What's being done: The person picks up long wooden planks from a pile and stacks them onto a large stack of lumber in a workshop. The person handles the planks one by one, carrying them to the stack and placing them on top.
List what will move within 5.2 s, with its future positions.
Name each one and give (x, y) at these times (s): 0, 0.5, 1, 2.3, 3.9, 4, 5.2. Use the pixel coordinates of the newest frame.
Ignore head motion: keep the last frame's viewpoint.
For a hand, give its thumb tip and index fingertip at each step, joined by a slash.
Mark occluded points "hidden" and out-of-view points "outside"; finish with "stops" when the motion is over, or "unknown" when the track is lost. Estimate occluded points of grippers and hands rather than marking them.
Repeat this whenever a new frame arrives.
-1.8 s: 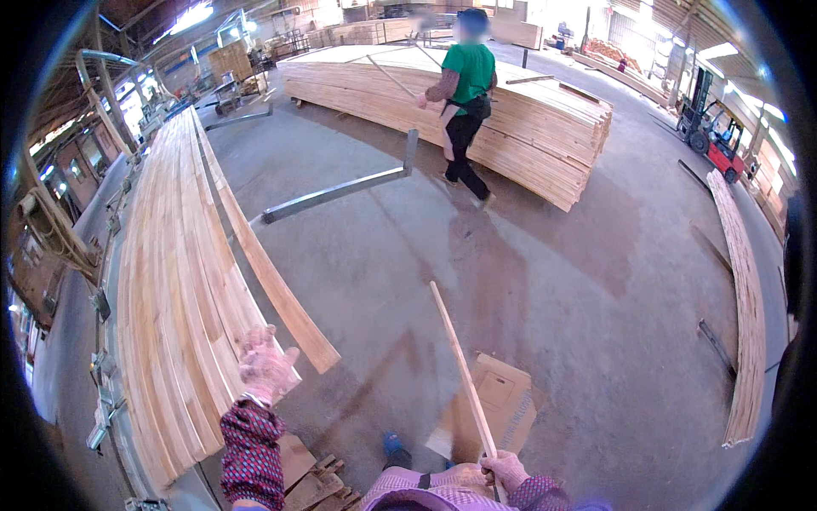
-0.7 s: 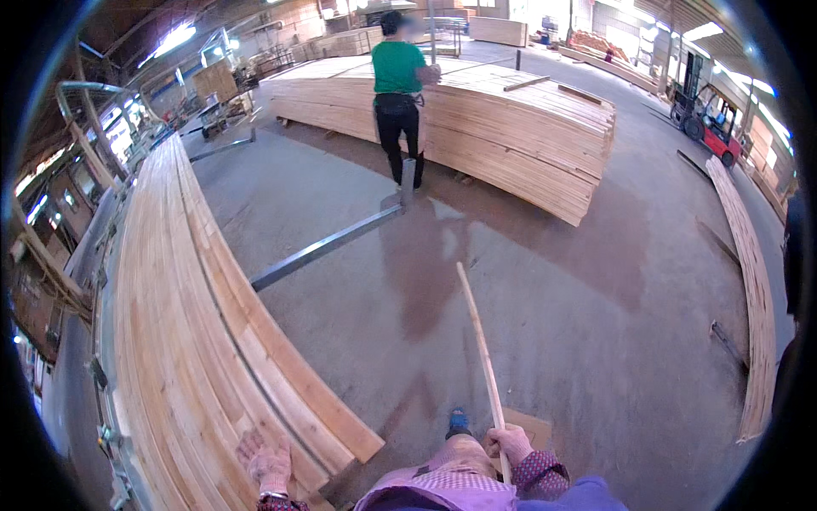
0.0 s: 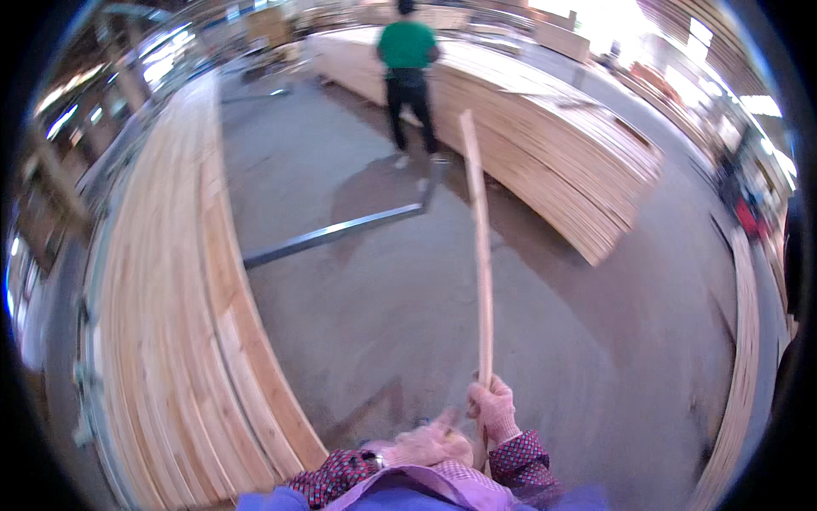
long thin wooden stick: (484, 275) (207, 278) hidden (411, 498) (564, 84) (564, 84) (584, 84)
left hand: (465, 443)/(454, 409) (353, 417)/(338, 408) outside (480, 473)/(483, 474) (522, 124)/(516, 121) (524, 121)/(519, 117) (562, 116)/(558, 114)
right hand: (473, 388)/(473, 379) (364, 378)/(336, 343) (385, 345)/(367, 339) (467, 296)/(454, 297) (563, 160)/(563, 166) (565, 159)/(566, 165) (574, 117)/(578, 123)

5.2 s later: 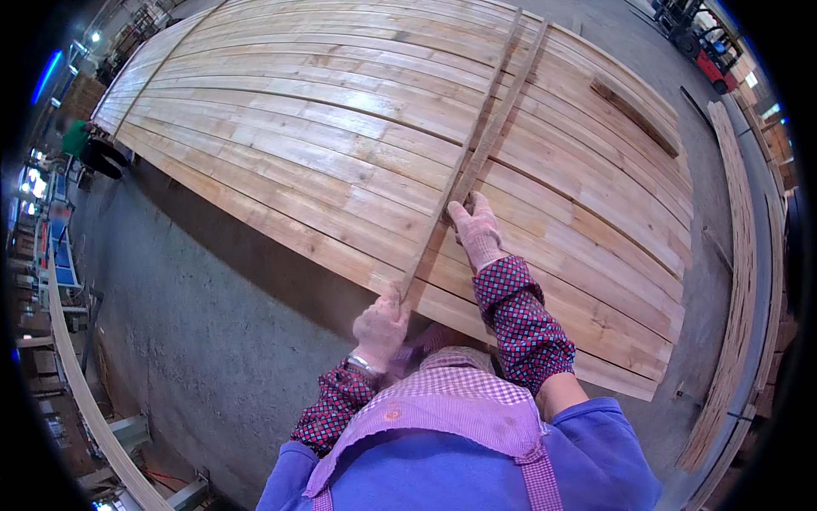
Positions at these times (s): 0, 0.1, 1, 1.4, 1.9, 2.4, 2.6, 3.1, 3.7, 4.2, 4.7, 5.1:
long thin wooden stick: (470, 143) (469, 143) (465, 148) (479, 133) (476, 143) (456, 137) (480, 144) (469, 158) (470, 157) (476, 145) (470, 144) (417, 159)
left hand: (406, 305)/(393, 285) (408, 310)/(395, 289) (407, 308)/(397, 289) (406, 302)/(395, 287) (393, 292)/(399, 286) (376, 273)/(370, 255) (399, 299)/(391, 281) (402, 310)/(385, 281) (396, 308)/(389, 292) (395, 308)/(387, 296) (398, 311)/(382, 295) (400, 339)/(373, 326)

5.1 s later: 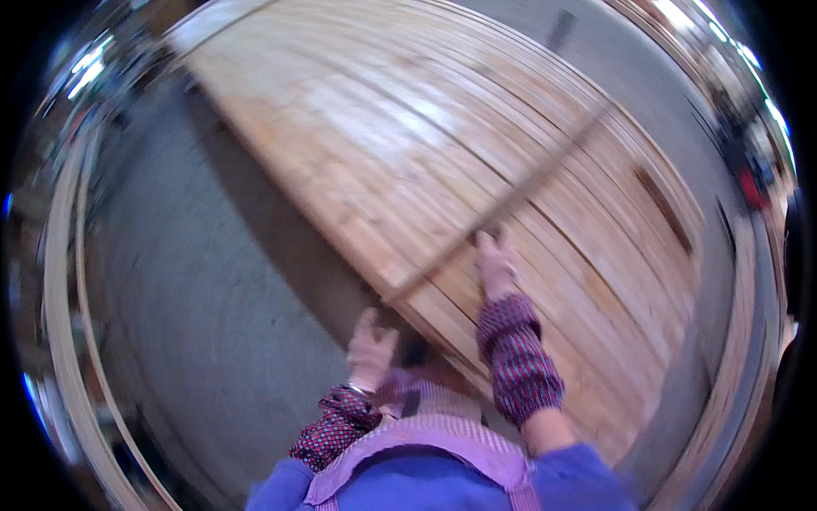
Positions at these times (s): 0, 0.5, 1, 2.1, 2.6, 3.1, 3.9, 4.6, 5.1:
short thick wooden block: (665, 210) (665, 210) (665, 210) (625, 192) (582, 235) (568, 295) (504, 445) stops
left hand: (391, 335)/(370, 313) (330, 426)/(326, 420) (299, 440)/(291, 432) (386, 409)/(392, 399) (445, 369)/(424, 364) (375, 457)/(359, 442) outside outside outside
right hand: (485, 240)/(492, 228) (464, 315)/(476, 296) (472, 347)/(490, 331) (636, 223)/(645, 202) (618, 262)/(623, 230) (495, 331)/(504, 297) outside outside outside

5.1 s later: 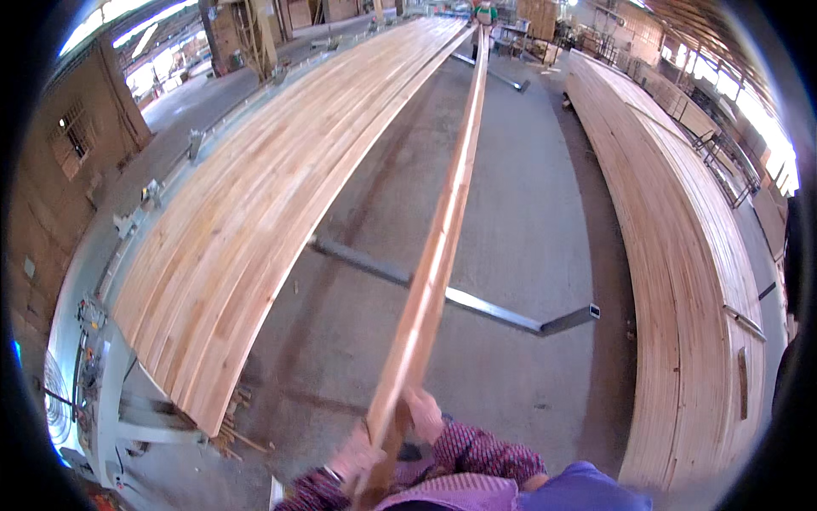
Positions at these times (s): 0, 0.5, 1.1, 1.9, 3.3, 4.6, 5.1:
bundle of long wooden planks: (440, 249) (482, 215) (467, 267) (495, 365) (523, 314) (519, 318) (520, 304)
long wooden plank: hidden (371, 156) (319, 210) hidden hidden hidden hidden
left hand: (379, 450)/(362, 427) (430, 445)/(396, 420) (234, 346)/(212, 329) (474, 458)/(459, 432) (439, 444)/(425, 408) (483, 448)/(473, 435) (445, 448)/(434, 422)
right hand: (415, 387)/(408, 391) (409, 400)/(418, 396) (421, 394)/(431, 393) (493, 399)/(498, 404) (485, 452)/(511, 439) (509, 440)/(506, 436) (490, 448)/(515, 443)

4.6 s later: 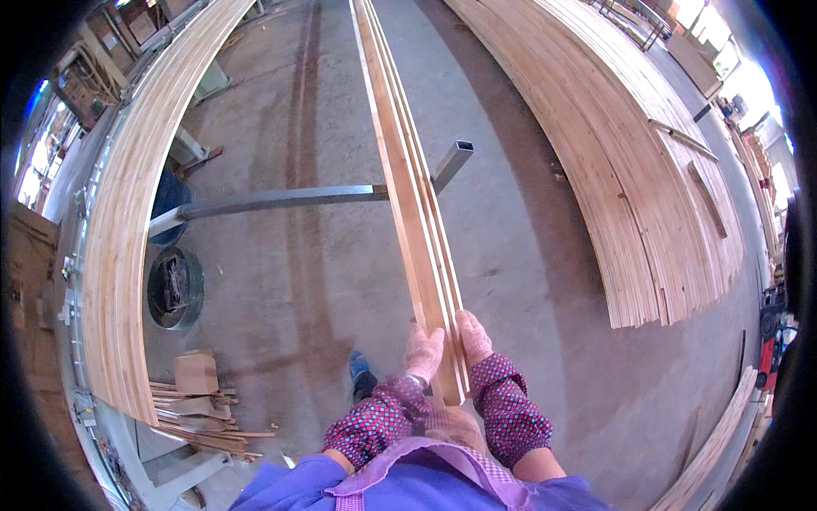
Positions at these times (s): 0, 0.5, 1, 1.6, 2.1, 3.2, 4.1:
bundle of long wooden planks: (408, 185) (403, 172) (412, 163) (398, 150) (405, 153) (403, 125) (648, 145)
long wooden plank: hidden hidden (155, 183) (292, 155) hidden hidden hidden
left hand: (437, 331)/(423, 323) (399, 348)/(377, 326) (150, 373)/(134, 354) (305, 347)/(307, 336) (405, 341)/(408, 331) (401, 280)/(440, 284) (617, 211)/(601, 209)
right hand: (461, 312)/(459, 311) (445, 329)/(472, 314) (448, 332)/(479, 314) (447, 332)/(467, 316) (450, 345)/(444, 344) (454, 373)/(450, 371) (649, 349)/(619, 342)

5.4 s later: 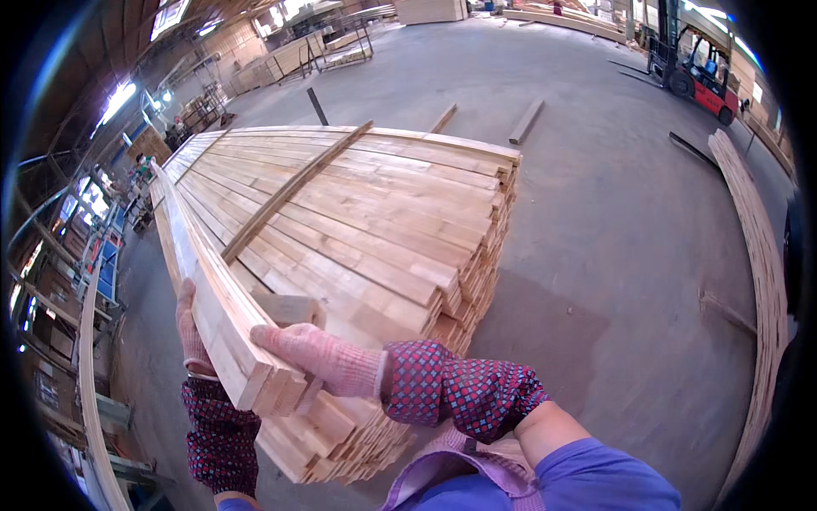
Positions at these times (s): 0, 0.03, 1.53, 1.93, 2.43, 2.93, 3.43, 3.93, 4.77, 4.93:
bundle of long wooden planks: (198, 268) (207, 262) (398, 91) (402, 96) (410, 97) (403, 91) (375, 84) (331, 117) hidden hidden
left hand: (191, 285)/(221, 273) (203, 270)/(233, 260) (442, 154)/(444, 162) (447, 160)/(446, 167) (453, 156)/(455, 163) (486, 156)/(474, 173) (470, 204)/(456, 214) (471, 432)/(459, 436) outside outside
right hand: (260, 334)/(257, 369) (279, 315)/(271, 353) (509, 164)/(502, 178) (509, 163)/(504, 169) (504, 163)/(495, 165) (510, 161)/(501, 173) (486, 109)/(468, 120) (446, 360)/(439, 377) (299, 505)/(302, 509) (276, 498)/(277, 497)

